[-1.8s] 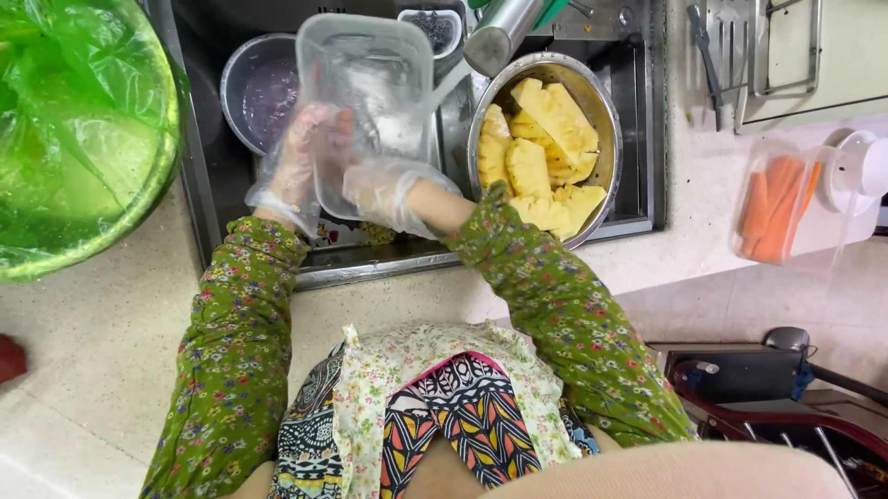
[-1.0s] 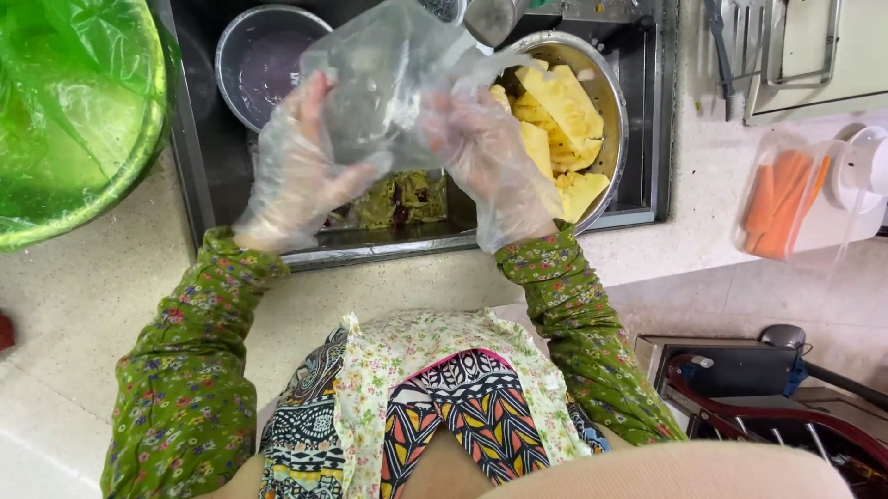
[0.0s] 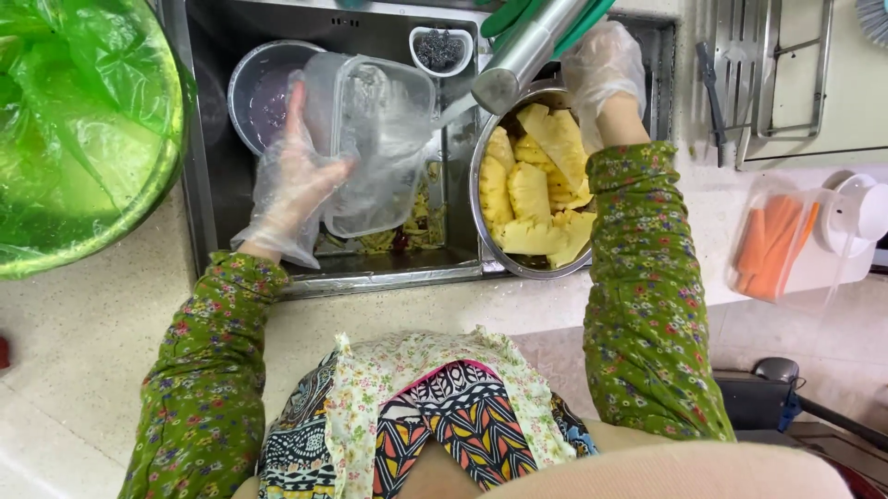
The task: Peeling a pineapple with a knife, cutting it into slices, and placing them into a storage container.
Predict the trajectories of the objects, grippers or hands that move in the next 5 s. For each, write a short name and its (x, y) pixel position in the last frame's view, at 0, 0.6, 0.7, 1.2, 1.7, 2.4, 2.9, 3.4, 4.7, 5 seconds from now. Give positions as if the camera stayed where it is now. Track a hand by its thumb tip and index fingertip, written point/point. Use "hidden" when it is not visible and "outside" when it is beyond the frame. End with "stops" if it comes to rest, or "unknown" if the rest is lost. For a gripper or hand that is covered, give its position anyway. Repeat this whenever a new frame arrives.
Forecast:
clear plastic container: (375, 143) (387, 77) (373, 112) (320, 86) (294, 184) (346, 217) (351, 213) (334, 235) stops
short pineapple wedge with brown specks: (554, 136) (541, 122) (538, 121) (525, 95) (335, 205) (386, 253) (406, 253) (379, 261) stops
curved pineapple wedge: (544, 240) (544, 240) (544, 240) (544, 240) (544, 240) (499, 156) (446, 179) (367, 220) (386, 230) (379, 214)
long deeply notched pineapple wedge: (529, 193) (529, 193) (529, 193) (529, 193) (529, 193) (529, 193) (529, 193) (512, 129) (324, 218) (270, 203)
left hand: (352, 167)/(291, 78) (344, 153)/(316, 59) (322, 133)/(264, 36) (342, 120)/(271, 36) (320, 225)/(246, 235) (356, 281)/(369, 237) (369, 280)/(394, 246) (410, 300)/(394, 237) (341, 236)/(315, 210) (307, 220)/(266, 206)
right hand: (578, 38)/(581, 50) (528, 155)/(562, 124) (520, 150)/(552, 130) (515, 111)/(544, 96) (344, 235)/(349, 163) (511, 178)/(486, 144) (447, 200)/(446, 155) (502, 170)/(503, 124) (397, 188)/(379, 195) (409, 217)/(405, 206)

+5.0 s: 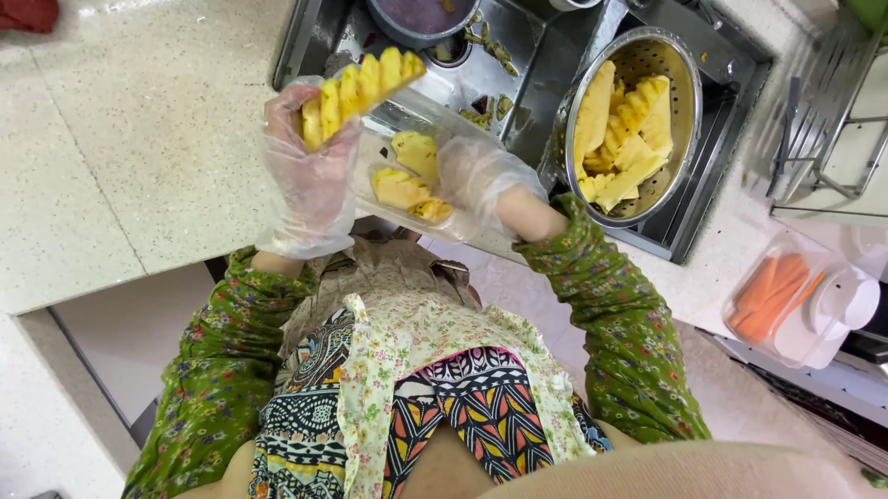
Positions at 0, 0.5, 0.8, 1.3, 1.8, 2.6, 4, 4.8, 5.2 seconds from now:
clear plastic container: (416, 166) (416, 166) (416, 166) (436, 155) (428, 166) stops
short pineapple wedge with brown specks: (409, 194) (410, 206) (394, 193) (403, 152) stops
curved pineapple wedge: (416, 152) hidden hidden hidden (431, 130) stops
long deeply notched pineapple wedge: (361, 94) (366, 99) (373, 100) (379, 113) (364, 114) (393, 105) (395, 108) (403, 97) (401, 99)
small pineapple wedge: (629, 180) (629, 180) (629, 180) (629, 180) (629, 180) (602, 171) (483, 176) stops
pale serrated pineapple wedge: hidden hidden hidden hidden hidden (634, 146) (590, 197) (404, 230) (432, 219)
thick ridged pineapple wedge: (631, 114) (631, 114) (631, 114) (631, 114) (631, 114) (631, 114) (631, 114) (631, 114) (645, 88)
left hand: (360, 130)/(319, 96) (361, 126)/(321, 96) (366, 127)/(328, 95) (370, 137)/(333, 103) (347, 148)/(319, 116) (381, 116)/(360, 76) (385, 119)/(363, 83) (395, 108)/(372, 70) (389, 109)/(368, 73)
right hand: (446, 166)/(445, 154) (385, 179)/(395, 158) (416, 184)/(398, 168) (413, 169)/(417, 124) (649, 132)/(675, 128) (608, 160)/(626, 157) (597, 203)/(601, 186) (419, 237)/(397, 211) (619, 99)/(675, 82)

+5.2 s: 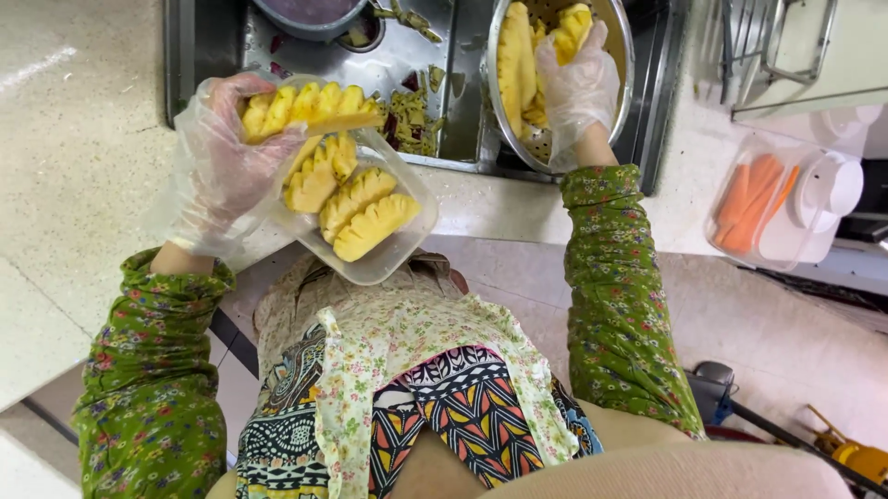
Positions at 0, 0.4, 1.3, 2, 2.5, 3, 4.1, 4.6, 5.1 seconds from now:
clear plastic container: (347, 187) (347, 187) (347, 187) (320, 159) (314, 171) (311, 173) (312, 195) (313, 194) (319, 187)
long deeply notched pineapple wedge: (312, 109) (323, 117) (352, 164) (330, 170) (333, 157) (302, 189) (343, 160) (332, 165) (313, 170)
thick ridged pineapple wedge: (570, 35) (581, 37) (396, 233) (392, 208) (351, 244) stops
grooved speckled pineapple wedge: hidden hidden (575, 106) (558, 74) (548, 88) (565, 68) (322, 215) stops
long pale pineapple wedge: (515, 67) (515, 67) (515, 67) (515, 67) (515, 67) (515, 67) (511, 65) (506, 84) (392, 100)
left hand: (300, 125)/(265, 94) (311, 134)/(282, 104) (331, 202)/(334, 124) (385, 254)/(387, 188) (386, 268)/(355, 149) (382, 266)/(368, 185) (343, 180)/(333, 117) (304, 177)/(313, 122) (259, 99)/(259, 94)
right hand: (547, 53)/(600, 21) (564, 61)/(619, 28) (420, 228)/(391, 196) (565, 111)/(568, 41) (539, 123)/(567, 75) (566, 73)/(553, 49) (492, 67)/(534, 46) (516, 65)/(524, 73) (392, 126)/(405, 92)

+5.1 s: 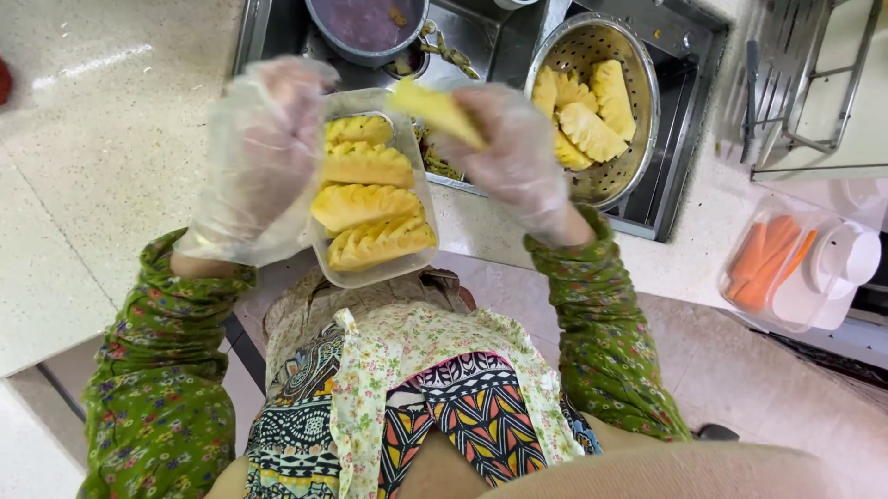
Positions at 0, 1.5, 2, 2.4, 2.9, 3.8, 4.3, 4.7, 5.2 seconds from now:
long pale pineapple wedge: (437, 112) (349, 126) (360, 127) (358, 121) (358, 121) hidden hidden hidden hidden
broad pale pineapple wedge: (591, 133) hidden (579, 127) (584, 109) (366, 149) (353, 120) stops
notched speckled pineapple wedge: (572, 91) (572, 91) (572, 91) (572, 91) (530, 102) (445, 124) (381, 161) (367, 155) (367, 155)
smooth-sided pineapple wedge: (613, 98) (613, 98) (613, 98) (613, 98) (613, 98) (613, 98) (599, 94) (578, 71) (389, 224)
left hand: (318, 97)/(318, 93) (385, 212)/(388, 165) (373, 174)/(362, 129) (282, 134)/(268, 98) (338, 165)/(341, 120) (287, 95)/(282, 68) (349, 160)/(341, 100) (289, 133)/(261, 87) (342, 218)/(333, 159)
right hand: (435, 135)/(449, 107) (549, 98)/(543, 78) (572, 162)/(603, 115) (561, 144)/(586, 116) (524, 79)/(539, 40) (433, 129)/(457, 92) (592, 111)/(610, 106) (568, 112)/(580, 116) (475, 173)/(476, 161)

